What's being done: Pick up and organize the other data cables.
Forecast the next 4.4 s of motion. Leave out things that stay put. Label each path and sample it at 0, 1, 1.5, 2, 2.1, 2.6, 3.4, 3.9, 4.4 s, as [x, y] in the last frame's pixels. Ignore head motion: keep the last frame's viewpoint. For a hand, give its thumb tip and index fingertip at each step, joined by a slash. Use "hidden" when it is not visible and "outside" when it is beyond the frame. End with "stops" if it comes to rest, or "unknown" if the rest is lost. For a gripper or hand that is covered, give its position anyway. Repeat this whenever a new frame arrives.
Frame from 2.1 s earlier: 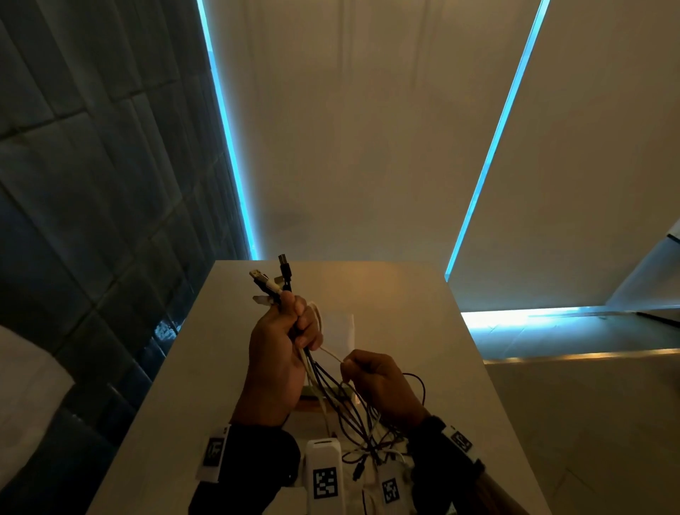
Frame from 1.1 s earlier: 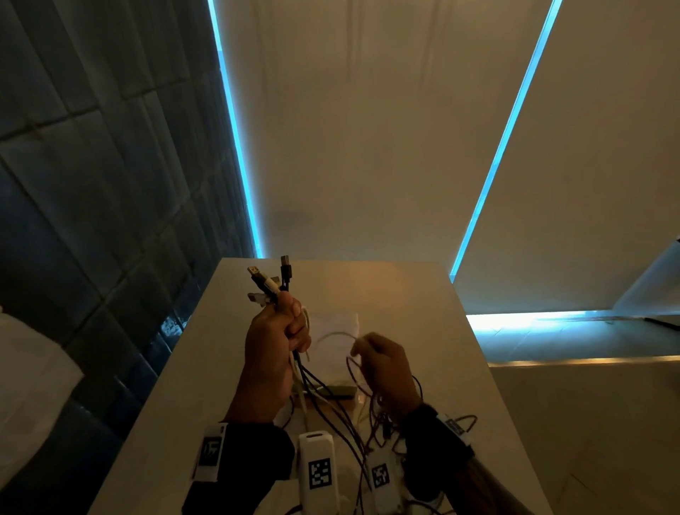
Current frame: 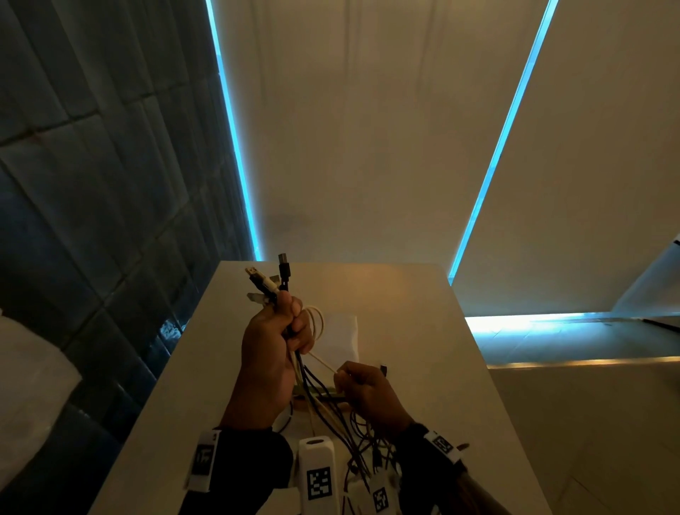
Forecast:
left hand: [285, 291]/[296, 313] [295, 309]/[311, 327] [284, 296]/[295, 314] [278, 295]/[288, 314] stops
right hand: [337, 372]/[342, 391] [341, 328]/[338, 344] [337, 365]/[342, 385] [346, 371]/[350, 396] [347, 373]/[349, 396] [366, 361]/[361, 375] [338, 360]/[334, 373] [346, 378]/[347, 391] [362, 391]/[361, 404]

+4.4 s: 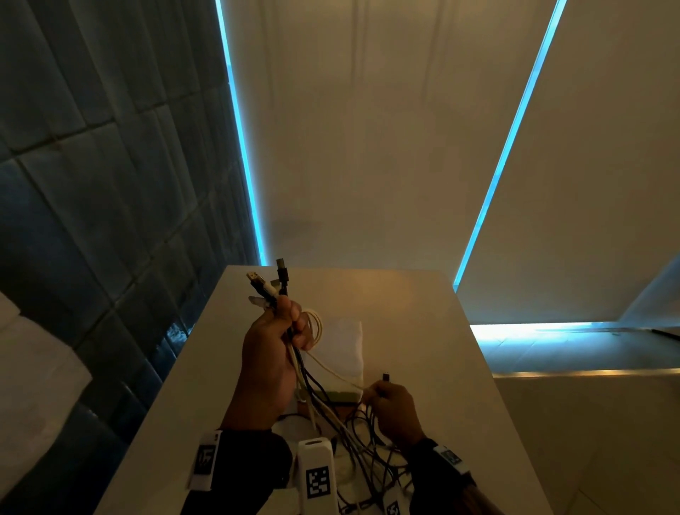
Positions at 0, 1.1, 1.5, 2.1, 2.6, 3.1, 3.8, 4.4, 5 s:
white data cable: [316, 340] [323, 337] [320, 337] [316, 338] [322, 325] [317, 327] [318, 328] [316, 328] [325, 333]
left hand: [282, 295]/[294, 317] [290, 298]/[301, 318] [288, 298]/[297, 318] [284, 296]/[294, 316] [295, 299]/[310, 310] [284, 296]/[294, 312] [285, 297]/[294, 316] [293, 300]/[308, 317] [289, 297]/[299, 319]
right hand: [366, 394]/[365, 406] [342, 373]/[343, 390] [351, 388]/[352, 401] [368, 382]/[365, 393] [330, 343]/[326, 356] [347, 371]/[348, 391] [364, 400]/[363, 415] [330, 332]/[326, 349] [345, 378]/[346, 393]

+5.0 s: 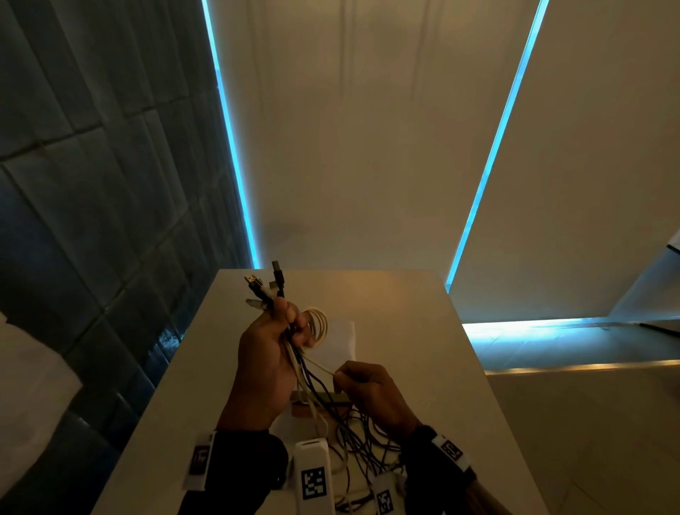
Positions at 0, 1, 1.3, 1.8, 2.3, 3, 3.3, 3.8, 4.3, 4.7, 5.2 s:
left hand: [281, 298]/[291, 320] [283, 296]/[293, 317] [292, 302]/[306, 315] [288, 296]/[297, 317] [297, 297]/[305, 322] [290, 298]/[300, 321] [296, 303]/[313, 315] [287, 300]/[298, 321] [286, 299]/[296, 320] [289, 300]/[301, 322] [284, 303]/[298, 326]
right hand: [339, 378]/[340, 392] [363, 367]/[359, 382] [336, 316]/[331, 334] [336, 369]/[339, 388] [348, 382]/[354, 399] [370, 364]/[366, 374] [335, 326]/[334, 344] [345, 380]/[348, 396] [354, 392]/[357, 407] [362, 385]/[367, 406] [446, 342]/[438, 354]

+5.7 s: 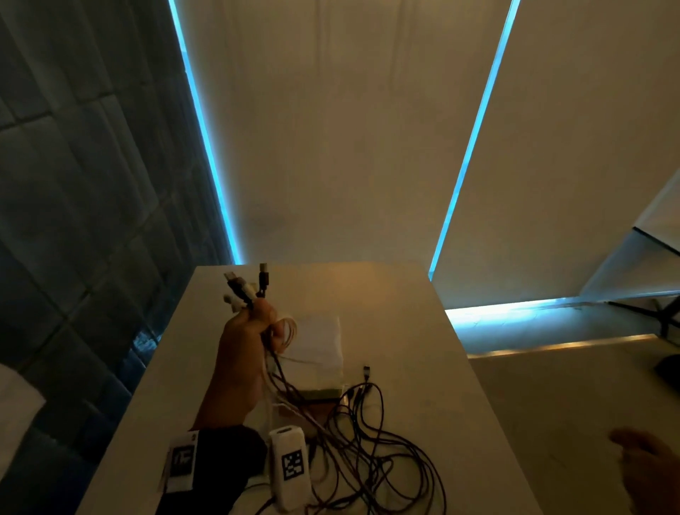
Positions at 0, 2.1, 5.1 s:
bunch of black and white data cables: [266, 338] [245, 326] [298, 342]
white data cable: [288, 336] [286, 343] [354, 395]
left hand: [265, 299]/[275, 324] [233, 286]/[243, 302] [287, 308]/[299, 327]
right hand: [610, 437]/[600, 441] [533, 397]/[528, 398] [452, 401]/[461, 419]

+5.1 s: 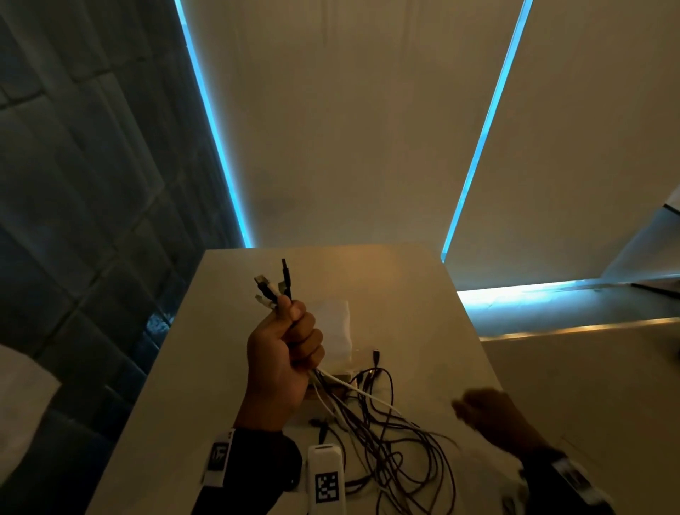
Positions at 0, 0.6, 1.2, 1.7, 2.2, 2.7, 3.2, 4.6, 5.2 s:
bunch of black and white data cables: [297, 334] [280, 339] [289, 337] [318, 319] [316, 319] [298, 322] [292, 319] [287, 323] [282, 323]
white data cable: [356, 391] [335, 394] [335, 394] [335, 384] [335, 375] [335, 366] [339, 370] [329, 371] [320, 376]
black data cable: [387, 409] [373, 389] [385, 352] [348, 353] [333, 330] [332, 349] [336, 351] [319, 334] [314, 338]
left hand: [286, 298]/[298, 320] [273, 306]/[284, 329] [287, 306]/[293, 328] [328, 297]/[341, 302] [316, 292]/[332, 316] [294, 292]/[309, 314] [291, 286]/[305, 307] [287, 290]/[297, 310] [284, 288]/[295, 308]
right hand: [462, 390]/[471, 410] [368, 363]/[384, 359] [381, 307]/[381, 312] [336, 309]/[340, 319] [339, 328]/[339, 351] [342, 350]/[352, 372] [372, 359]/[374, 380] [354, 365]/[358, 385] [373, 342]/[371, 361]

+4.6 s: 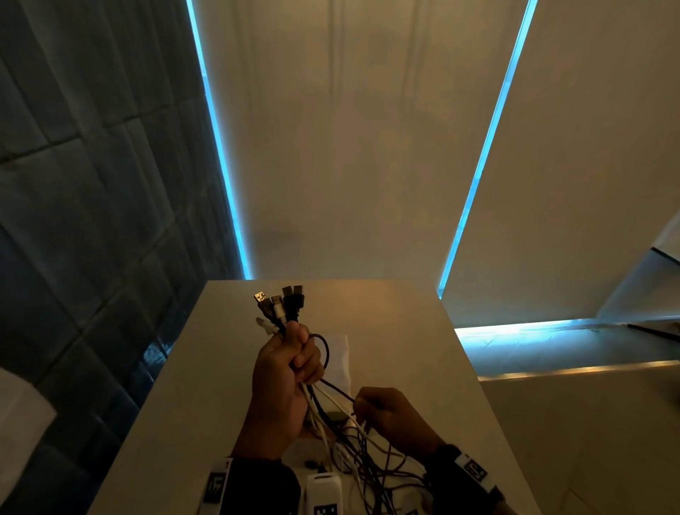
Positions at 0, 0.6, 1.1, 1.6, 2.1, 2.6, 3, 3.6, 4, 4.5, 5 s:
white data cable: [335, 404] [325, 408] [327, 404] [328, 400] [324, 405] [320, 403] [322, 401] [326, 398] [324, 403] [318, 410] hidden
black data cable: [325, 366] [320, 370] [318, 354] [319, 354] [316, 357] [314, 357] [308, 349] [321, 351] [318, 353] [316, 356] [322, 351]
left hand: [297, 322]/[305, 343] [293, 321]/[303, 341] [295, 321]/[308, 336] [285, 315]/[293, 336] [283, 316]/[291, 337] [283, 318]/[294, 336] [284, 316]/[299, 329] [285, 316]/[295, 336] [284, 320]/[294, 338] [286, 322]/[297, 340] [291, 321]/[302, 336]
right hand: [356, 400]/[360, 420] [374, 377]/[372, 396] [333, 371]/[335, 386] [351, 394]/[356, 413] [353, 403]/[355, 420] [360, 350]/[355, 365] [326, 374]/[326, 392] [345, 390]/[354, 414] [344, 397]/[350, 419] [370, 352]/[368, 371] [336, 379]/[338, 401]

